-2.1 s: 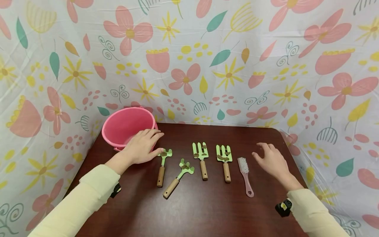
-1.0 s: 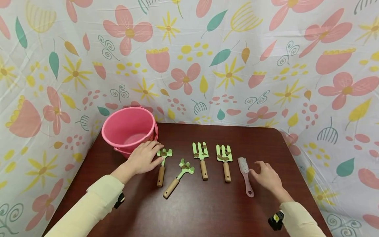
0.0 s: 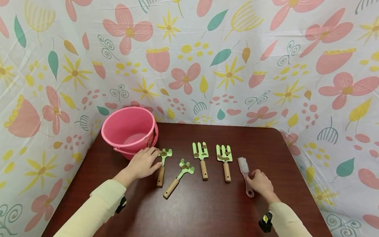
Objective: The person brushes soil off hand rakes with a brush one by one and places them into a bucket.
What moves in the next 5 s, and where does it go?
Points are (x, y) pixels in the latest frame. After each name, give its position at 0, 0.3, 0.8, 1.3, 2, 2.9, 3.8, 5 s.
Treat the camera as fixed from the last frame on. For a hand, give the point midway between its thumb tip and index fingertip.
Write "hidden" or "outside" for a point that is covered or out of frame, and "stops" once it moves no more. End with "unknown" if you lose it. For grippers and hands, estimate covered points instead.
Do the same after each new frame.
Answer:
pink scrub brush: (246, 176) (246, 176) (245, 176) (246, 175) (247, 175) (248, 175) (248, 174) (252, 168)
left hand: (168, 158) (166, 159) (166, 160) (168, 161) (168, 162) (167, 164) (167, 166) (166, 169)

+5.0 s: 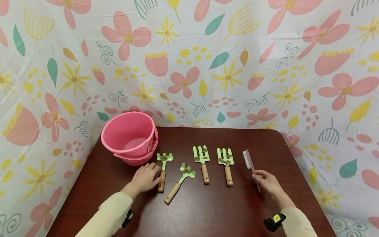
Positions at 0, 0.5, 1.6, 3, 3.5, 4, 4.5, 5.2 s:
pink scrub brush: (253, 171) (252, 169) (247, 158) (238, 151) (235, 152) (234, 154) stops
right hand: (259, 174) (258, 172) (255, 162) (246, 154) (243, 156) stops

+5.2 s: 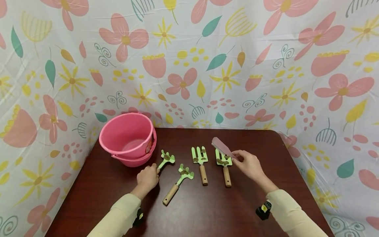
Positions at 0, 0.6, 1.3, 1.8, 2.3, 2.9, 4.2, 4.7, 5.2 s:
pink scrub brush: (230, 154) (225, 153) (215, 153) (207, 156) (201, 157) (200, 158) (201, 158) stops
green hand rake with wooden handle: (159, 167) (166, 164) (173, 164) (177, 164) (180, 163) stops
left hand: (163, 173) (169, 170) (175, 169) (180, 168) (184, 166) stops
right hand: (238, 157) (233, 156) (222, 157) (214, 159) (208, 161) (208, 161) (209, 161) stops

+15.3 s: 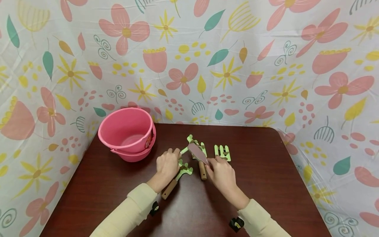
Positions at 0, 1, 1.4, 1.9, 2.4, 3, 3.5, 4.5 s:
pink scrub brush: (205, 161) (201, 153) (201, 155) (203, 158) (205, 160) (205, 160) (203, 154) (204, 161)

